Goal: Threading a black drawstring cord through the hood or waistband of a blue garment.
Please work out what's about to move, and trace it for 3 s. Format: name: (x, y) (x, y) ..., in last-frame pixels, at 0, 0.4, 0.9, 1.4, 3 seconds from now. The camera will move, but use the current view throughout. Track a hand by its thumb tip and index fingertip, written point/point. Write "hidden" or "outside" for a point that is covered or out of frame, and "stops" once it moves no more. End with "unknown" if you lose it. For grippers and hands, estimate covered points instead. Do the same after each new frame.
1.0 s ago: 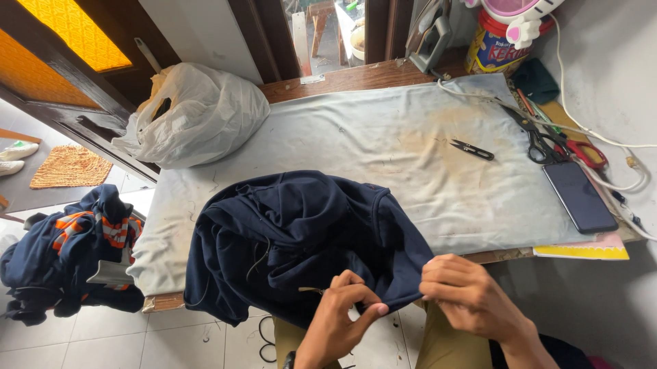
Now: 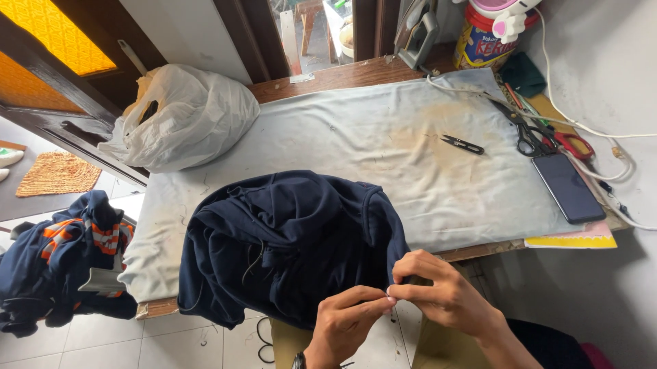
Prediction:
left hand: (386, 305)/(394, 304) (393, 301)/(387, 303) (387, 301)/(383, 306) (373, 294)/(372, 299) (359, 282)/(362, 290)
right hand: (403, 286)/(393, 297) (397, 296)/(391, 304) (386, 302)/(395, 301) (561, 218)/(644, 206) (576, 218)/(616, 208)

